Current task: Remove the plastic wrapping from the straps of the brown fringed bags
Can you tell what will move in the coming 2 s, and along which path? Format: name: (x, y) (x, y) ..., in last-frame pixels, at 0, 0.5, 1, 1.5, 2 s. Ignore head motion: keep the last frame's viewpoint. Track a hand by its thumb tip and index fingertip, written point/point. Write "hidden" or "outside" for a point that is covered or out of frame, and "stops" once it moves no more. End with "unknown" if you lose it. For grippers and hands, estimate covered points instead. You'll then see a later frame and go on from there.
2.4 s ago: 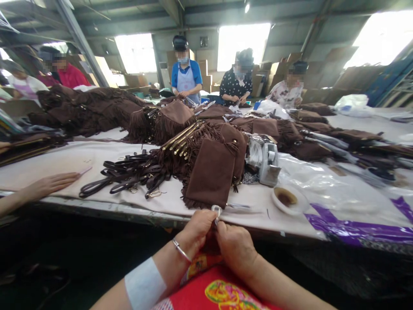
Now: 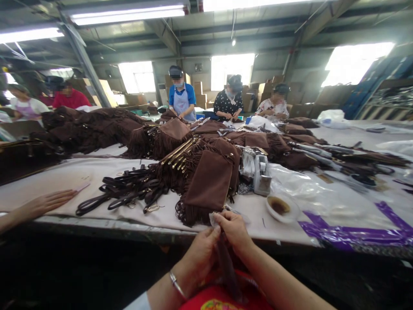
brown wrist strap with metal clasp: (226, 261) (207, 270) (207, 270) (203, 268) (200, 268)
left hand: (219, 225)/(223, 230) (210, 230)/(207, 232) (213, 228)/(210, 235) (209, 228)/(207, 234) (209, 230)/(208, 235)
right hand: (216, 213)/(218, 223) (221, 211)/(223, 222) (212, 225)/(211, 224) (210, 223)/(210, 225) (209, 226)/(213, 229)

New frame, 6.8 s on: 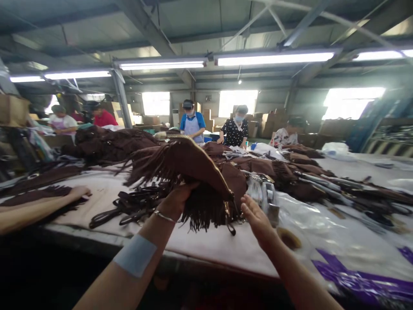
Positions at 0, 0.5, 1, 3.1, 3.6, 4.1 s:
brown fringed bag: hidden hidden (220, 168) (220, 188) stops
right hand: (243, 202)/(243, 195) (216, 244)/(209, 236) (222, 229)/(219, 238) (277, 221)/(280, 223) (252, 185)/(248, 186) (242, 180)/(243, 183)

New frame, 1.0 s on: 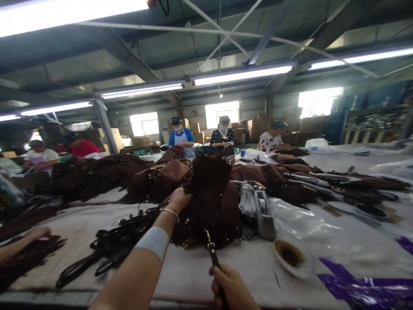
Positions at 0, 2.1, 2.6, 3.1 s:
brown fringed bag: (208, 185) (210, 207) stops
right hand: (212, 264)/(211, 275) (272, 238)/(276, 240) (243, 198)/(239, 200) (229, 197)/(231, 200)

